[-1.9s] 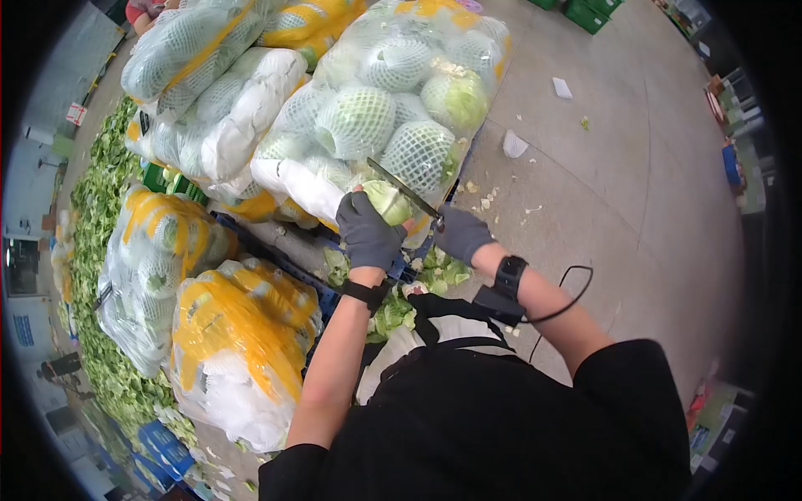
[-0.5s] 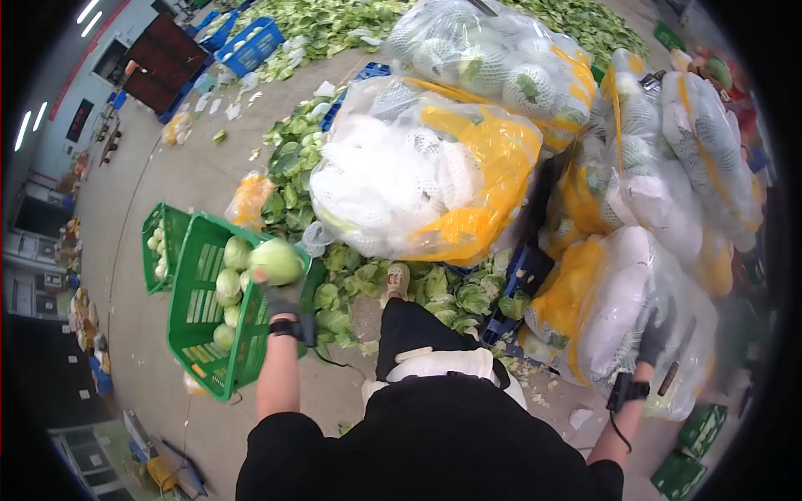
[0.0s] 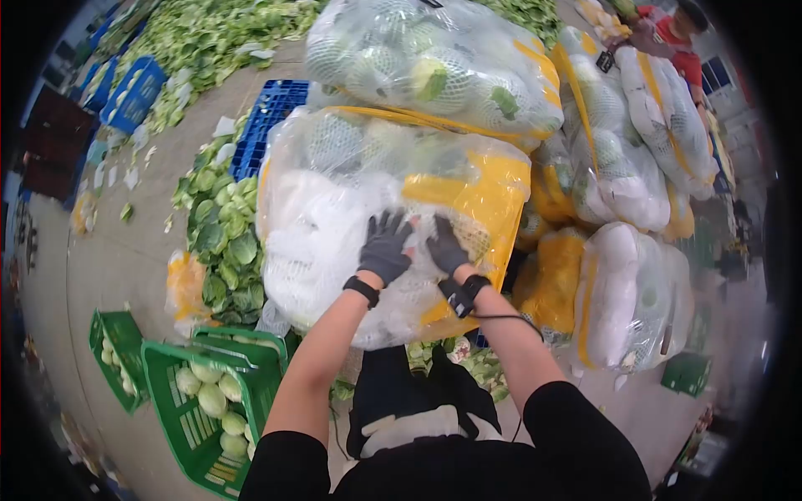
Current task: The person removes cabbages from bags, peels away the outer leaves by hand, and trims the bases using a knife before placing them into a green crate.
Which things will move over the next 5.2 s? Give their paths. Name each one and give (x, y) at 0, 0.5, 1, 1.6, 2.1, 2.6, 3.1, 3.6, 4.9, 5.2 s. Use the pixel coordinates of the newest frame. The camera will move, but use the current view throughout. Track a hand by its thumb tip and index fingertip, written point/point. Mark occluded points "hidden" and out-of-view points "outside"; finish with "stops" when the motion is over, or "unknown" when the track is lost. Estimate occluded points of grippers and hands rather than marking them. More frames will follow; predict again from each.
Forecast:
leafy green cabbage: hidden (471, 258) (440, 237) (461, 238) (455, 243) (385, 225) (286, 259) (405, 432) (310, 487) (286, 477)
white foam net sleeve: hidden hidden (433, 249) (441, 258) (412, 277) (430, 267) (415, 229) (444, 277) stops
left hand: (409, 254)/(409, 227) (398, 214)/(402, 203) (429, 217)/(426, 193) (425, 214)/(422, 200) (391, 247)/(385, 214) (348, 218)/(377, 206) (231, 282)/(272, 249) (386, 432)/(386, 384) (251, 450)/(273, 461) (281, 474)/(282, 428)
right hand: (427, 242)/(438, 212) (432, 242)/(437, 244) (466, 232)/(451, 224) (482, 242)/(466, 230) (482, 248)/(471, 230) (431, 263)/(445, 223) (397, 244)/(416, 215) (427, 461)/(431, 401) (306, 468)/(288, 467) (284, 459)/(271, 450)

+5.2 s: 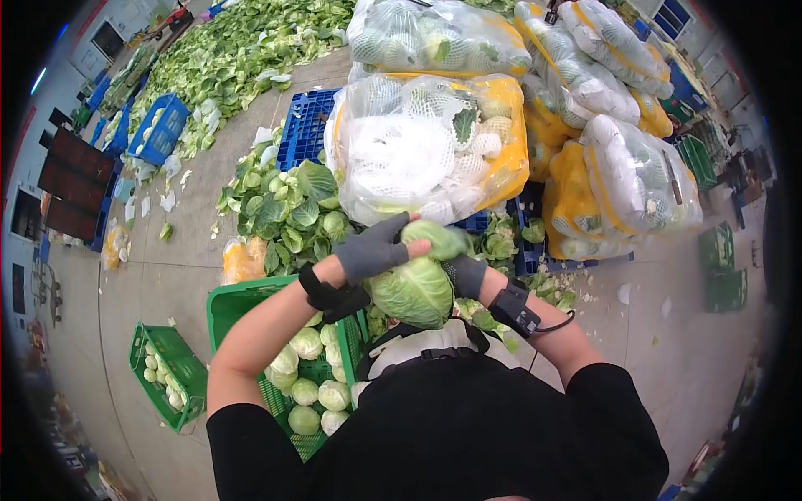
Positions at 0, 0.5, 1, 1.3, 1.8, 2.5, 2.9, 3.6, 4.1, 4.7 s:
leafy green cabbage: (412, 288) (412, 240) (422, 254) (428, 270) (435, 215) (457, 232) (449, 243) (465, 208) (509, 232) (504, 224)
left hand: (417, 243)/(406, 220) (357, 211)/(351, 175) (395, 223)/(389, 190) (387, 197)/(404, 209) (440, 254)/(411, 184) (388, 233)/(416, 207) (348, 196)/(359, 186) (452, 217)/(455, 151) (495, 241)/(499, 206) (473, 260)/(505, 220)
right hand: (411, 256)/(395, 252) (440, 201)/(394, 207) (441, 209)/(407, 216) (451, 219)/(412, 225) (448, 213)/(453, 171) (462, 226)/(435, 215) (443, 255)/(420, 231) (522, 204)/(463, 180) (549, 220)/(508, 194) (549, 216)/(503, 196)

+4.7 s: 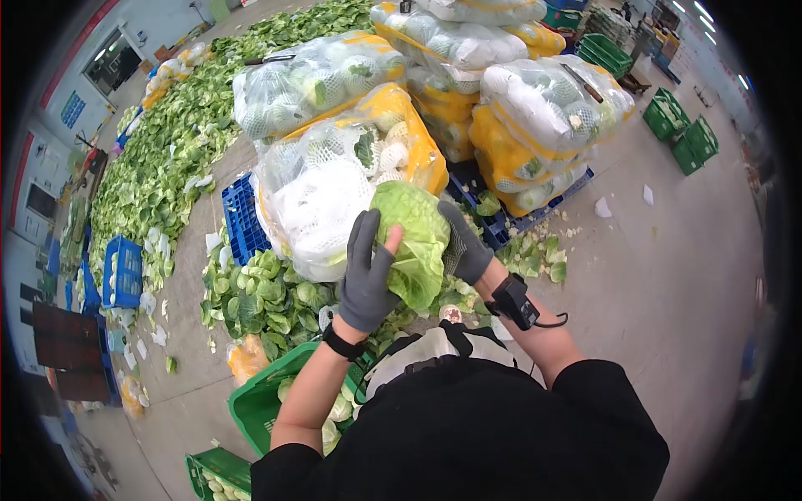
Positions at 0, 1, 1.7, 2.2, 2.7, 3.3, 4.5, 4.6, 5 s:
trimming knife with brown handle: (583, 84) (583, 84) (591, 64) (587, 92) (574, 104) (592, 101) (599, 99) (599, 96) (597, 87)
leafy green cabbage: (411, 228) (431, 210) (566, 105) (562, 110) (564, 113) (581, 104) (594, 108) (604, 109) (567, 103)
left hand: (403, 273)/(402, 227) (389, 273)/(370, 203) (571, 115)/(556, 95) (571, 124)/(547, 96) (571, 126)/(555, 101) (586, 120)/(575, 92) (602, 122)/(589, 99) (611, 121)/(596, 101) (579, 112)/(557, 97)
right hand: (449, 197)/(402, 203) (427, 248)/(412, 218) (588, 88)/(593, 85) (587, 126)/(586, 126) (580, 139)/(578, 137) (590, 134)/(591, 134) (606, 128)/(606, 127) (620, 134)/(620, 133) (598, 114)/(601, 110)

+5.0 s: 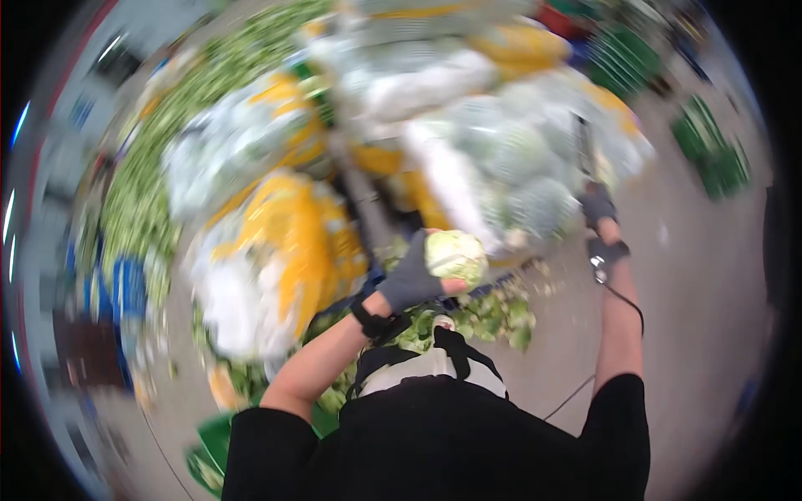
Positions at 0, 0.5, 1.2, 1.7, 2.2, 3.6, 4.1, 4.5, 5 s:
leafy green cabbage: (455, 259) (238, 419) hidden hidden hidden hidden hidden hidden hidden
large green cabbage: hidden hidden (305, 276) (318, 282) (329, 287) (315, 287) (304, 297) (301, 314) (262, 314)
white foam net sleeve: hidden hidden (304, 278) (311, 282) (317, 286) (290, 269) (290, 318) (254, 317) (245, 283)
left hand: (465, 287)/(447, 239) (234, 426)/(247, 414) (292, 282)/(297, 279) (291, 278)/(293, 272) (310, 275)/(321, 280) (254, 266)/(268, 259) (268, 293)/(267, 287) (238, 309)/(241, 296) (216, 317)/(235, 298)
right hand: (578, 196)/(587, 186) (434, 165)/(433, 142) (311, 274)/(319, 268) (310, 271)/(314, 266) (318, 264)/(328, 262) (318, 269)/(303, 266) (288, 283)/(278, 286) (285, 285)/(280, 288) (255, 284)/(253, 287)

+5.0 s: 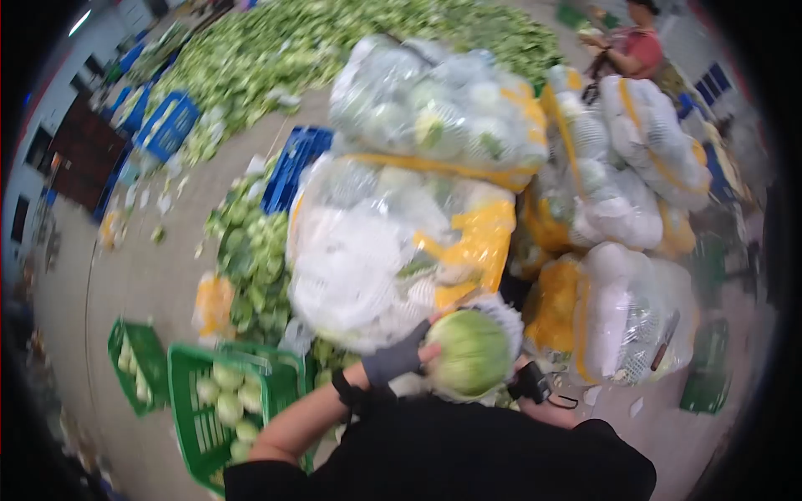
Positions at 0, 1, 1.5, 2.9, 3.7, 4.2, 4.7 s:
large green cabbage: (469, 353) (426, 333) (403, 321) (372, 368) (376, 431) (420, 390) (438, 395)
white foam net sleeve: (499, 323) (413, 264) hidden hidden (385, 270) stops
right hand: (483, 318)/(463, 311) (400, 287)/(399, 281) (443, 302)/(412, 291) (407, 384)/(376, 361) (377, 439)/(372, 410) (461, 393)/(433, 371) (483, 397)/(456, 378)

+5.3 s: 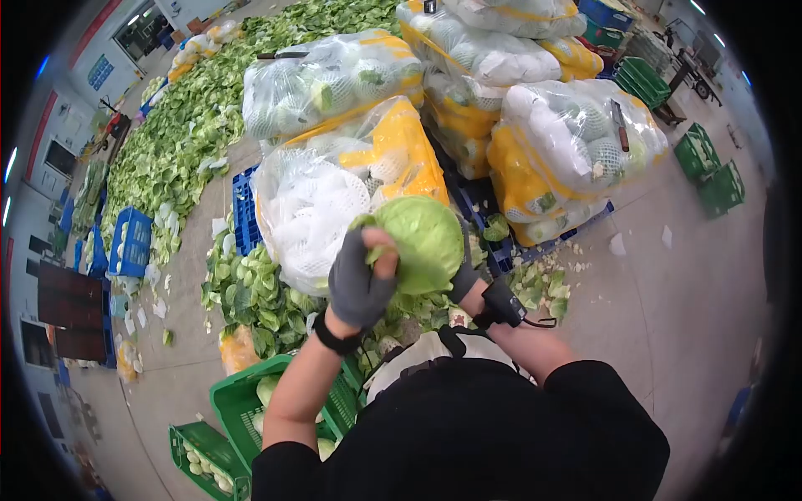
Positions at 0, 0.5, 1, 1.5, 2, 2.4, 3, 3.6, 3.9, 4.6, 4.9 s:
large green cabbage: (417, 244) (421, 231) (405, 244) (392, 242) (393, 267) (399, 269) (354, 242) (398, 237) (409, 224) (402, 238) (394, 242)
left hand: (387, 251)/(386, 244) (385, 247)/(383, 228) (339, 264)/(332, 250) (331, 251)/(342, 229) (333, 270)/(329, 249) (319, 281)/(328, 272) (297, 252)/(306, 216) (344, 254)/(343, 238) (393, 314)/(388, 273) (384, 257)/(371, 230) (374, 254)/(361, 222)
right hand: (445, 220)/(415, 216) (462, 212)/(426, 205) (447, 220)/(408, 217) (430, 220)/(391, 219) (414, 246)/(392, 234) (410, 249)/(376, 247) (390, 202)/(345, 206) (415, 212)/(384, 210) (439, 202)/(401, 198) (446, 205)/(399, 200) (438, 207)/(389, 205)

